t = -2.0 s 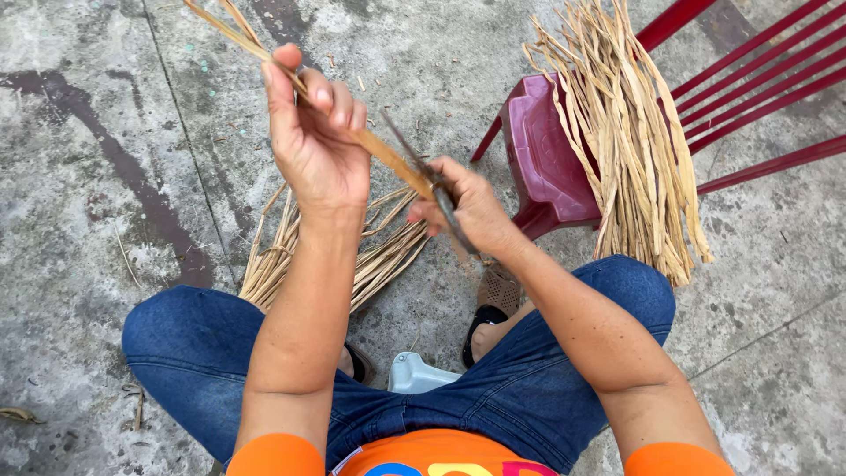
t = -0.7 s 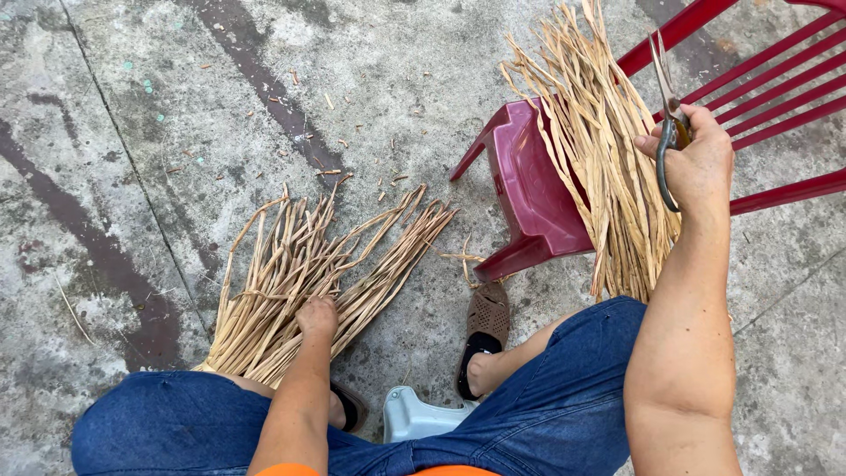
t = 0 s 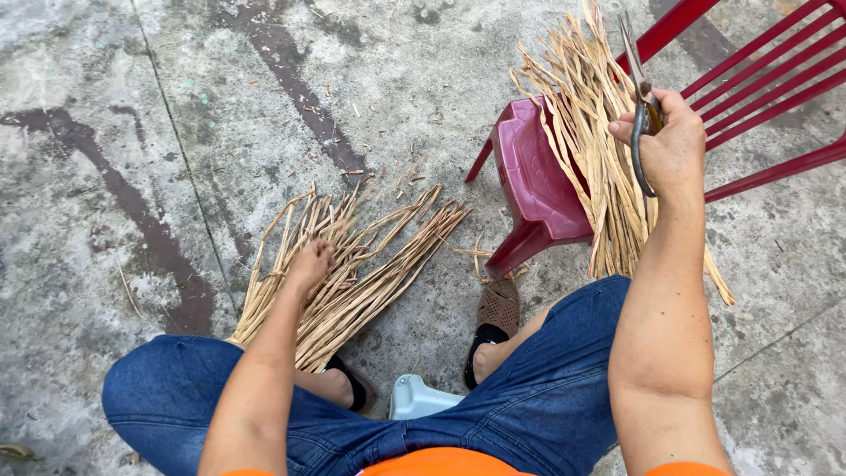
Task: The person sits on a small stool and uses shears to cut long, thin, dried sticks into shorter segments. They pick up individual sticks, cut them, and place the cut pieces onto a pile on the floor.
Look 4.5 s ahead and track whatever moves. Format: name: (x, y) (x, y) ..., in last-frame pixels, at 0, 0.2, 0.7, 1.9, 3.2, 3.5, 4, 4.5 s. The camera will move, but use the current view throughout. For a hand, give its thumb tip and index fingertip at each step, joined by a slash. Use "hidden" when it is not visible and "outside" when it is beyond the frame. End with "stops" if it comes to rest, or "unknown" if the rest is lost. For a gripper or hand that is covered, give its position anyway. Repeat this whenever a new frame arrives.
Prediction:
metal shears: (642, 100) (633, 93) (495, 150) (488, 152) (466, 173) (443, 186) (440, 181) (418, 201)
pair of dried sticks: (337, 235) (327, 196) (394, 226) (347, 223) (356, 239) (368, 245) (370, 242) (301, 220)
left hand: (341, 242)/(343, 243) (329, 217)/(337, 210) (390, 254)/(405, 254) (355, 236)/(376, 239) (363, 247)/(378, 258) (377, 253)/(390, 262) (376, 251)/(388, 260) (315, 212)/(334, 213)
right hand: (613, 128)/(636, 99) (596, 117)/(618, 88) (465, 166)/(469, 137) (460, 183)/(465, 151) (453, 217)/(456, 165) (431, 229)/(435, 179) (427, 217)/(432, 171) (401, 237)/(408, 193)

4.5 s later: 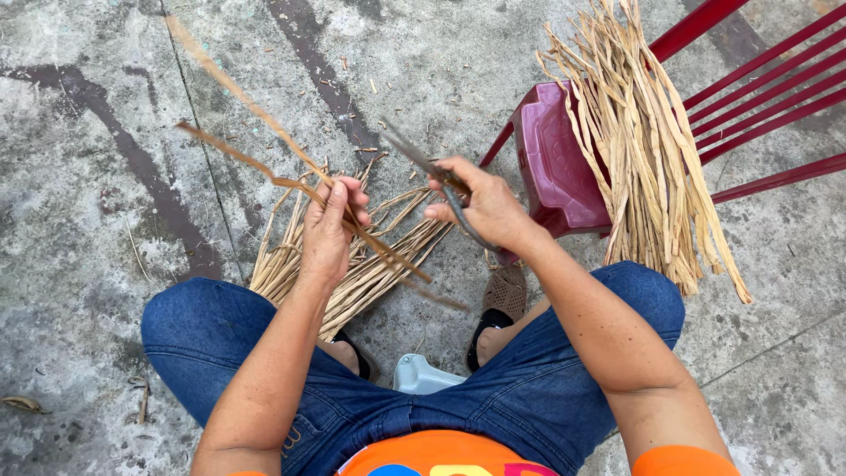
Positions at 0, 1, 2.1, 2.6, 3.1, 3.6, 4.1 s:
metal shears: (443, 180) (457, 174) (714, 120) (690, 106) (650, 107) (636, 102) (633, 101)
pair of dried sticks: (324, 192) (339, 143) hidden hidden hidden hidden hidden
left hand: (338, 185)/(357, 187) (333, 170)/(341, 147) (369, 196)/(375, 187) (389, 196)/(392, 188) (376, 262)/(362, 243) (365, 267)/(362, 259) (351, 257)/(348, 253)
right hand: (425, 216)/(433, 172) (449, 201)/(454, 164) (680, 142)/(718, 119) (655, 123)/(680, 100) (621, 128)/(647, 94) (608, 129)/(633, 94) (607, 128)/(630, 91)

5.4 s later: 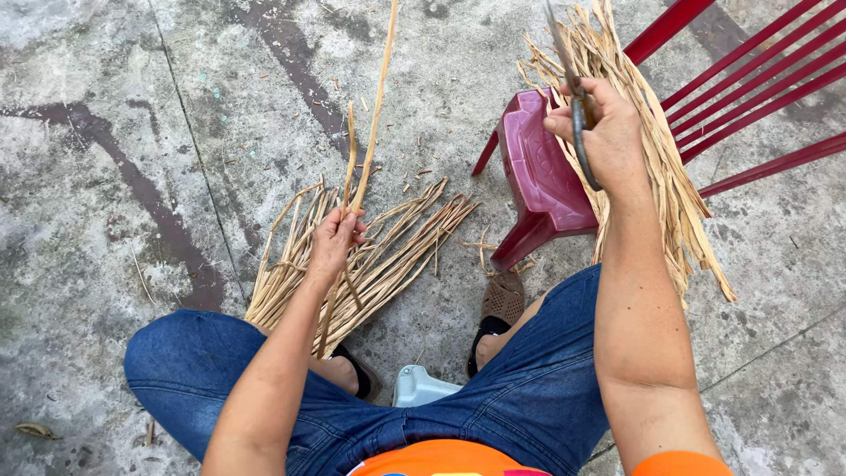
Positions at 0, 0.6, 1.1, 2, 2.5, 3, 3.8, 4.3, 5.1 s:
metal shears: (578, 99) (452, 155) (430, 173) (432, 175) (469, 144) (491, 140) (493, 144) (448, 170) (441, 174)
pair of dried sticks: (353, 198) (414, 216) (407, 212) (395, 226) (357, 216) (354, 213) (368, 224) stops
left hand: (356, 209)/(366, 209) (407, 246)/(423, 253) (400, 239)/(419, 234) (394, 235)/(409, 231) (362, 220)/(379, 218) (359, 223)/(374, 219) (372, 231)/(384, 231) stops
right hand: (546, 119)/(563, 88) (422, 183)/(428, 159) (404, 204)/(408, 181) (407, 205)/(411, 179) (441, 159)/(447, 147) (469, 171)/(476, 131) (470, 175)/(475, 145) (438, 211)/(443, 160) (427, 208)/(432, 175)

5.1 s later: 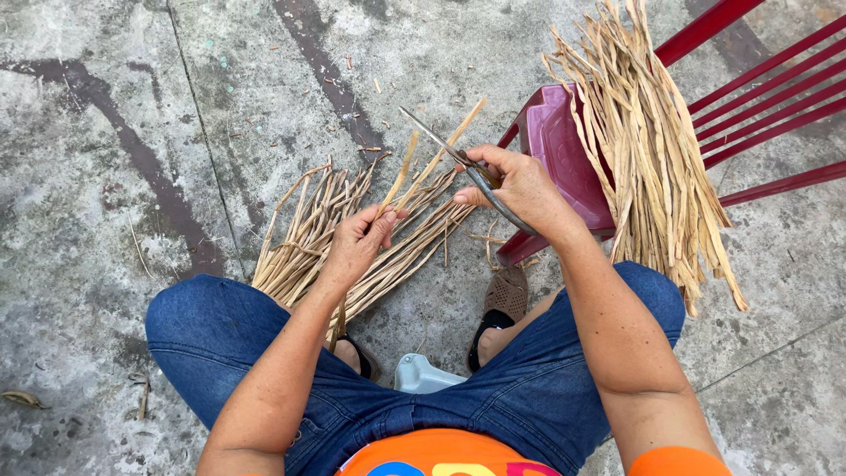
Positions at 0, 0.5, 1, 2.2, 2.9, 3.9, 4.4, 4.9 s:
metal shears: (471, 167) (448, 178) (523, 141) (768, 130) (769, 118) (743, 103) (721, 87) (692, 90)
pair of dried sticks: (389, 209) (330, 159) (386, 78) hidden hidden hidden hidden hidden
pair of dried sticks: hidden hidden hidden hidden hidden hidden (352, 234) (350, 188)
left hand: (393, 217)/(405, 215) (328, 148)/(344, 138) (362, 71)/(363, 41) (374, 277)/(371, 260) (368, 277)/(363, 272) (366, 297)/(361, 288) (335, 252)/(337, 252) (333, 216)/(339, 212)
right hand: (455, 200)/(461, 167) (435, 210)/(436, 163) (496, 164)/(502, 128) (728, 137)/(755, 125) (740, 107)/(761, 101) (712, 100)/(733, 89) (688, 87)/(711, 74) (655, 94)/(677, 76)

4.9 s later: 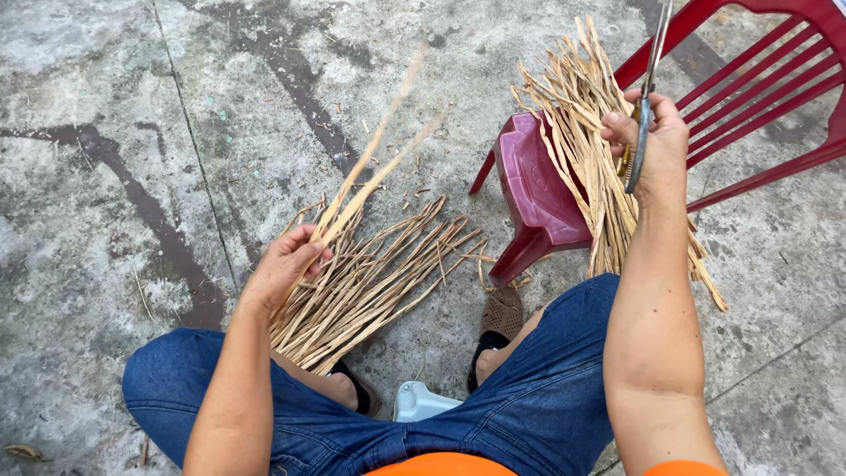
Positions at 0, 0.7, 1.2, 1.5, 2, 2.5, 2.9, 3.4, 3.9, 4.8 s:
metal shears: (644, 106) (481, 143) (411, 214) (429, 195) (497, 146) (495, 151) (501, 153) (478, 165) (483, 161) (555, 132)
pair of dried sticks: (337, 218) (441, 193) (404, 210) (404, 213) (372, 210) (383, 224) (373, 214) (387, 223) (353, 207) (524, 116)
left hand: (322, 246)/(328, 241) (408, 282)/(419, 275) (398, 264)/(384, 198) (392, 253)/(396, 208) (361, 237)/(375, 225) (368, 249)/(380, 238) (358, 244)/(369, 231) (367, 250)/(373, 238) (346, 235)/(354, 223) (328, 131)/(325, 105)
right hand: (610, 112)/(628, 94) (447, 161)/(462, 143) (387, 239)/(391, 208) (404, 221)/(411, 193) (470, 167)/(480, 133) (471, 179)/(480, 148) (474, 181)/(482, 150) (461, 197)/(466, 167) (458, 186)/(466, 151) (551, 144)/(546, 123)

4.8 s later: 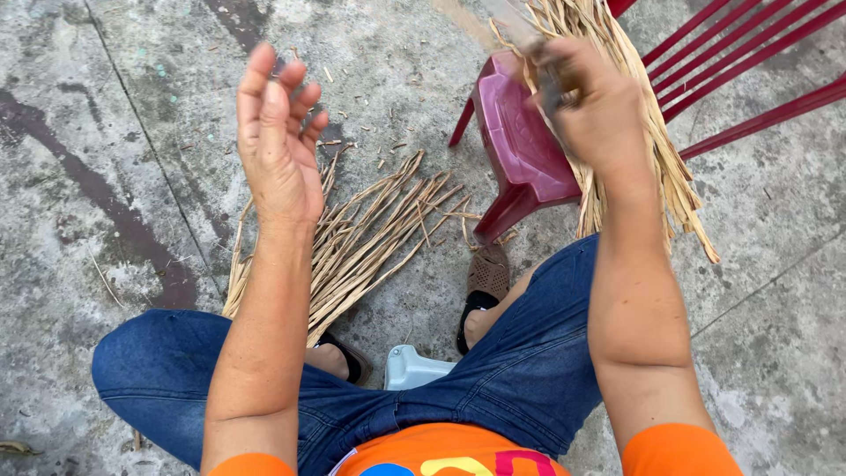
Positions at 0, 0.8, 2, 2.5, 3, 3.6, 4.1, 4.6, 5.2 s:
metal shears: (545, 73) (707, 68) (604, 41) (539, 58) (417, 128) (426, 128) (466, 110) (496, 87) (444, 120)
pair of dried sticks: hidden hidden (305, 196) (306, 177) (351, 188) (359, 181) (345, 183) (353, 189) (269, 172)
left hand: (274, 90)/(266, 56) (346, 263)/(331, 251) (303, 215)/(305, 214) (316, 195)/(327, 182) (350, 202)/(370, 201) (349, 204)/(357, 200) (340, 203)/(350, 197) (338, 214)/(348, 207) (281, 183)/(295, 171)
right hand: (540, 88)/(535, 63) (675, 102)/(711, 76) (575, 67)/(598, 31) (508, 85)/(520, 51) (410, 176)/(410, 121) (418, 174)/(427, 124) (444, 144)/(456, 110) (470, 115)/(480, 85) (415, 152)/(426, 116)

